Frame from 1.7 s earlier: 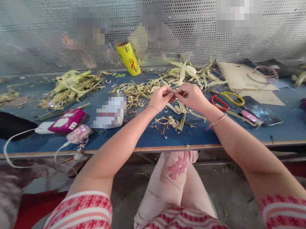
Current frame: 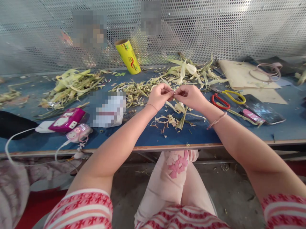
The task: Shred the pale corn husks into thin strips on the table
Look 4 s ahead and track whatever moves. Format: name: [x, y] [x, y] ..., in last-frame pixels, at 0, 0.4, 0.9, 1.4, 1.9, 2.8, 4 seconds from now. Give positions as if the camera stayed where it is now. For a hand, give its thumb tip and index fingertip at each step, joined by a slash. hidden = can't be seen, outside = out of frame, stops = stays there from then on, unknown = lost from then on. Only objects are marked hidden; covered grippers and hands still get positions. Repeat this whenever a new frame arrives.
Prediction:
left hand: [176, 91]/[171, 92] [175, 91]/[171, 92] [176, 90]/[171, 90] [176, 87]/[170, 88] [176, 87]/[170, 88] [176, 88]/[171, 90] [171, 90]/[173, 87]
right hand: [175, 97]/[175, 98] [174, 97]/[175, 99] [175, 94]/[177, 96] [174, 93]/[175, 94] [173, 93]/[175, 95] [174, 93]/[177, 95] [173, 92]/[179, 93]

